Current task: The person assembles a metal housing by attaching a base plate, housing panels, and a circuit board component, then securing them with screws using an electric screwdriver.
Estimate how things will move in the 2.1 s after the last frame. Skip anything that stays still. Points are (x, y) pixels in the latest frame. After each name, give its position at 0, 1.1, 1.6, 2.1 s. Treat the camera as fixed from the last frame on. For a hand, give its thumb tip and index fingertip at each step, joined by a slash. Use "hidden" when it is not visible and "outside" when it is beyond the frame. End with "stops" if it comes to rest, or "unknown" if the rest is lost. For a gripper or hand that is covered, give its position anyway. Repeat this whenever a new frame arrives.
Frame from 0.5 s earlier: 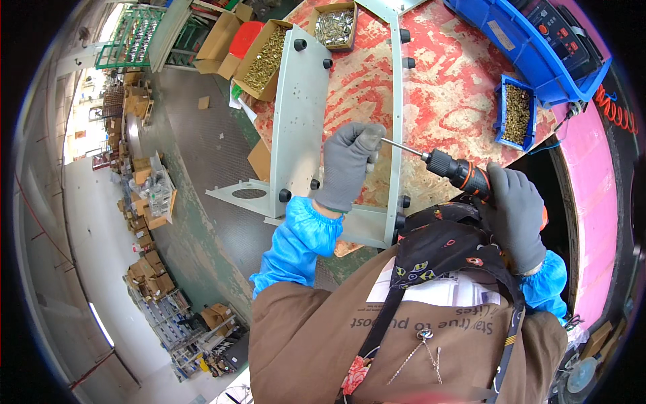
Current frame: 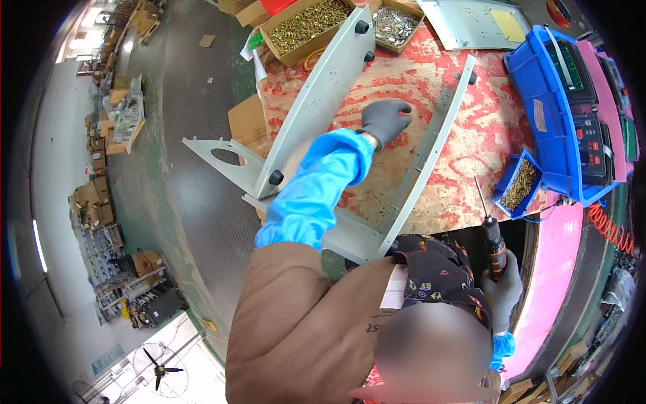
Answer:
black and orange electric screwdriver: (495, 245) (447, 256) (450, 255) (468, 259)
left hand: (412, 116)/(407, 109) (372, 124)/(378, 135) (356, 178)/(363, 177) (397, 205)/(387, 216)
right hand: (493, 272)/(505, 249) (464, 267)/(467, 254) (467, 268)/(469, 251) (469, 278)/(478, 255)

